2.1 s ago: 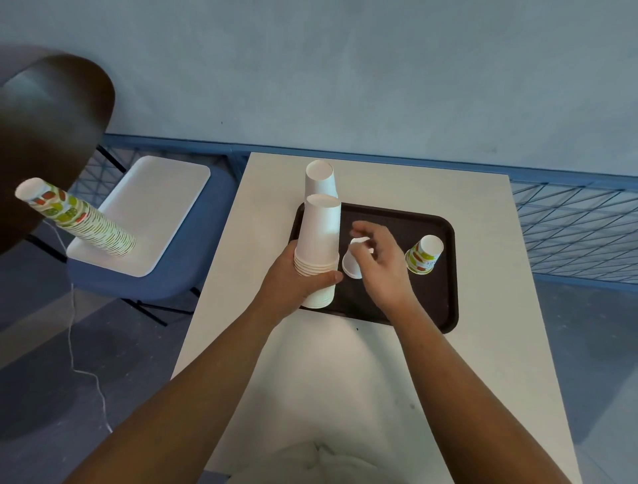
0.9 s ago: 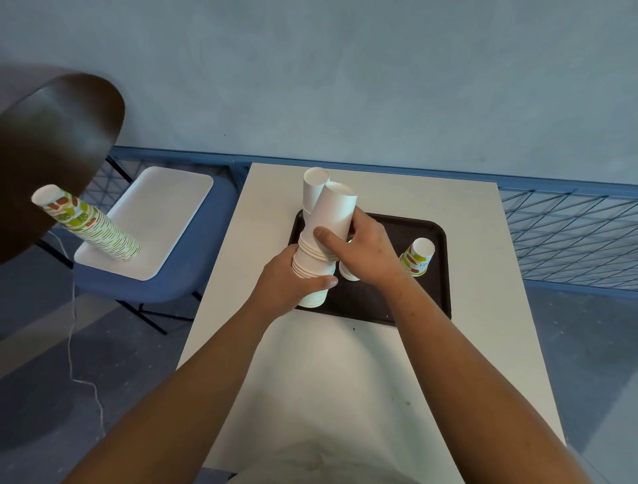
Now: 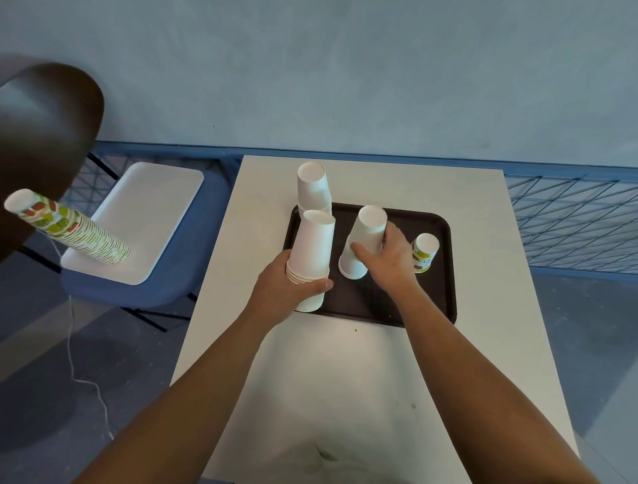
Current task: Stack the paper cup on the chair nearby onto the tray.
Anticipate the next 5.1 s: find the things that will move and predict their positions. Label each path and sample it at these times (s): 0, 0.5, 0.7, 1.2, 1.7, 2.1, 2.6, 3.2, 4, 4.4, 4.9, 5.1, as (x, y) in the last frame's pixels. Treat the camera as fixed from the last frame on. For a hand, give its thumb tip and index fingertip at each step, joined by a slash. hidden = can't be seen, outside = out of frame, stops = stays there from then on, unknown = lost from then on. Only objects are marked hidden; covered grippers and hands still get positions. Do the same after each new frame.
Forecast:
stack of white paper cups: (311, 259) (314, 259) (313, 260) (328, 260) (318, 256) (319, 255) (312, 278) (308, 263) (311, 255) (316, 257) (327, 262) (327, 263)
small bunch of white paper cups: (365, 236) (355, 258) (355, 261) (355, 261) (355, 261) (355, 261) (355, 261) (355, 261) hidden hidden hidden hidden
small bunch of white paper cups: hidden hidden hidden hidden hidden hidden (333, 232) (388, 210) (354, 254) stops
left hand: (331, 283)/(308, 256) (335, 281)/(313, 256) (336, 281)/(314, 256) (350, 285)/(329, 253) (340, 286)/(317, 260) (338, 287)/(320, 262) (337, 290)/(320, 260) (327, 286)/(306, 260) (329, 276)/(310, 252) (335, 279)/(314, 254) (352, 299)/(327, 261) (348, 299)/(325, 260)
right hand: (353, 246)/(376, 228) (347, 273)/(365, 248) (361, 271)/(380, 239) (320, 250)/(336, 231) (310, 244)/(327, 231) (313, 241)/(329, 229) (323, 235)/(337, 226) (378, 209)/(391, 208) (343, 264)/(363, 244) (371, 249)/(369, 232) (323, 253)/(340, 239) (318, 253)/(335, 236)

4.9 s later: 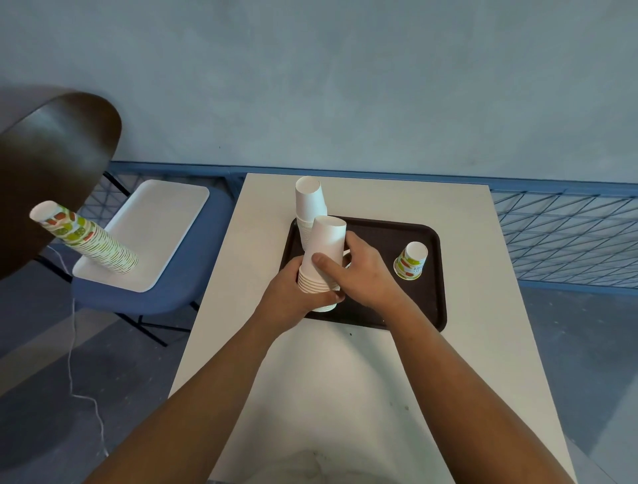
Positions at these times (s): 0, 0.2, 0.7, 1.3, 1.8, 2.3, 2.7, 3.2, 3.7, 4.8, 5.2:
stack of white paper cups: (321, 262) (321, 263) (318, 282) (311, 263) (313, 258) (325, 257) (322, 275) (322, 250) (348, 226) (349, 262) (349, 262)
small bunch of white paper cups: hidden hidden (333, 241) (378, 225) (348, 254) (357, 247) (357, 247) (357, 247) hidden hidden hidden
small bunch of white paper cups: hidden hidden hidden hidden hidden hidden (336, 236) (411, 217) (416, 261) (353, 239) (353, 248)
left hand: (343, 295)/(322, 263) (340, 295)/(319, 262) (339, 294)/(320, 263) (329, 285)/(310, 260) (330, 277)/(314, 255) (340, 284)/(329, 258) (348, 289)/(326, 234) (332, 269)/(323, 248) (366, 246)/(339, 214) (351, 284)/(319, 246) (339, 288)/(310, 250)
right hand: (317, 253)/(332, 242) (312, 252)/(328, 239) (325, 238)/(338, 233) (369, 218)/(380, 224) (338, 265)/(356, 247) (317, 255)/(330, 244) (324, 242)/(340, 230) (398, 212)/(406, 216) (401, 261)/(417, 261) (341, 252)/(361, 229) (343, 264)/(370, 236)

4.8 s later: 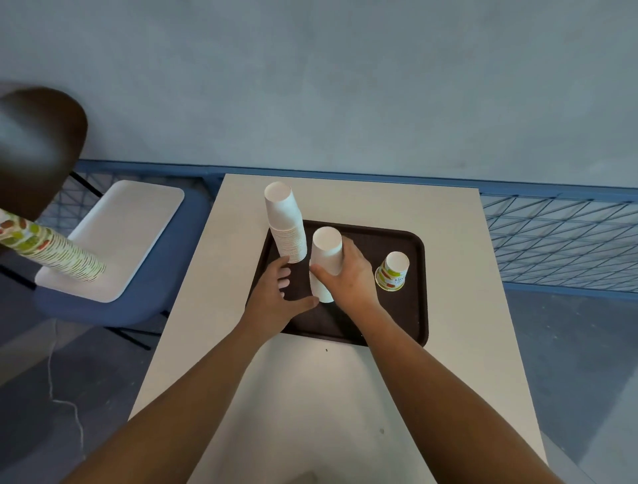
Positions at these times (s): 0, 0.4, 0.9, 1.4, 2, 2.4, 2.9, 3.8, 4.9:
stack of fruit-print paper cups: (48, 247) (48, 247) (48, 247) (48, 247) (48, 247) (41, 236) (83, 229) (82, 234) (208, 379)
left hand: (321, 302)/(290, 257) (306, 308)/(277, 264) (183, 346)/(160, 313) outside outside (36, 255)/(30, 236) (75, 247)/(67, 226) (68, 261)/(68, 234) (178, 475)/(187, 395)
right hand: (313, 266)/(336, 240) (316, 278)/(347, 246) (238, 347)/(239, 331) (44, 355)/(45, 338) outside outside/(13, 197) (13, 213)/(43, 196) outside/(27, 196) (123, 415)/(181, 367)

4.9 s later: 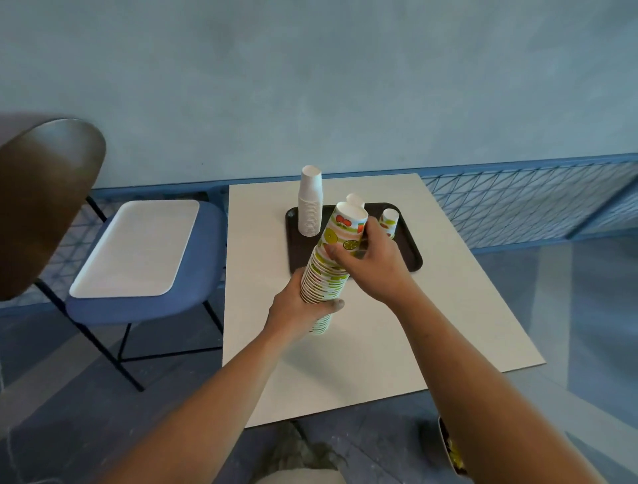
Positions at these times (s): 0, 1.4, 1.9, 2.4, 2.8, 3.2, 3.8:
stack of fruit-print paper cups: (330, 264) (394, 198) (396, 193) (380, 217) (372, 226) (372, 231) (391, 219)
small bunch of fruit-print paper cups: hidden hidden (407, 159) (430, 134) (398, 199) (383, 223) hidden
left hand: (345, 302)/(322, 274) (414, 226)/(386, 212) (413, 222)/(388, 205) (409, 223)/(383, 208) (402, 231)/(377, 215) (403, 235)/(378, 221) (418, 229)/(389, 214)
right hand: (330, 244)/(345, 224) (416, 164)/(416, 150) (418, 158)/(417, 143) (437, 131)/(437, 126) (399, 197)/(407, 185) (385, 224)/(390, 210) (412, 186)/(403, 179)

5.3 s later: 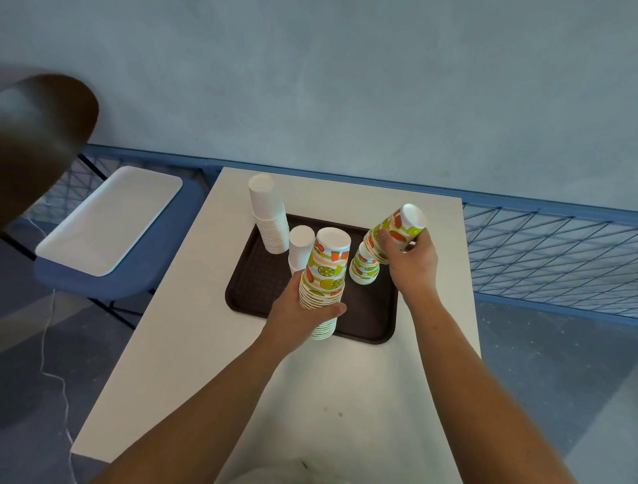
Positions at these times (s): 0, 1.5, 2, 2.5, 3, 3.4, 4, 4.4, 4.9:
stack of fruit-print paper cups: (324, 281) (337, 284) (339, 281) (332, 294) (331, 279) (326, 276) (332, 278) (340, 285) (341, 283)
small bunch of fruit-print paper cups: (395, 233) (374, 248) (374, 248) (374, 248) (374, 248) hidden hidden hidden hidden
small bunch of fruit-print paper cups: hidden hidden hidden (379, 230) (404, 216) (369, 244) (380, 246) stops
left hand: (343, 306)/(321, 275) (360, 311)/(335, 271) (357, 308)/(334, 277) (355, 306)/(332, 277) (351, 297)/(331, 270) (345, 293)/(329, 268) (354, 297)/(333, 270) (362, 314)/(337, 282) (357, 312)/(337, 283)
right hand: (383, 231)/(399, 226) (326, 276)/(341, 245) (329, 267)/(343, 239) (369, 224)/(372, 221) (394, 212)/(404, 213) (355, 252)/(374, 238) (366, 251)/(359, 236) (330, 276)/(348, 255) (336, 270)/(350, 248)

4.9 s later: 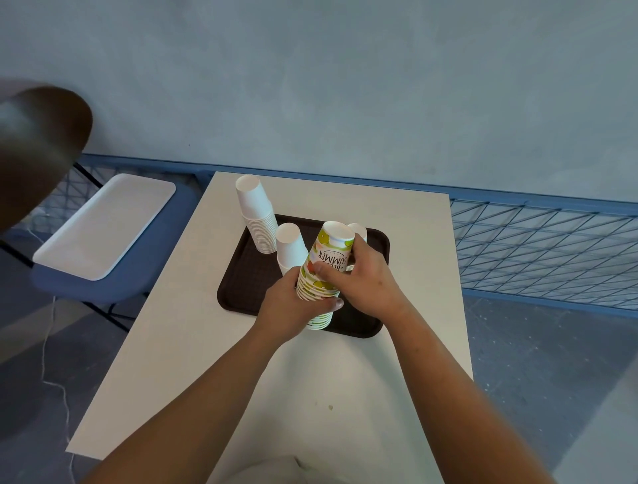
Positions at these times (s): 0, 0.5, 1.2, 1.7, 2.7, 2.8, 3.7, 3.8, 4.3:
stack of fruit-print paper cups: (323, 274) (317, 285) (308, 261) (321, 260) (309, 262) (308, 260) (322, 261) (323, 260) (317, 277)
small bunch of fruit-print paper cups: hidden hidden hidden hidden (362, 200) (354, 215) (357, 227) stops
left hand: (340, 302)/(321, 276) (337, 299)/(316, 275) (326, 279)/(308, 255) (333, 293)/(320, 264) (326, 282)/(306, 257) (325, 279)/(306, 253) (334, 289)/(319, 259) (339, 292)/(320, 257) (339, 292)/(317, 251)
right hand: (316, 261)/(330, 240) (341, 227)/(350, 223) (347, 245)/(377, 221) (308, 261)/(325, 238) (346, 218)/(367, 204) (341, 229)/(361, 214) (306, 265)/(321, 241) (308, 265)/(325, 238) (313, 250)/(330, 225)

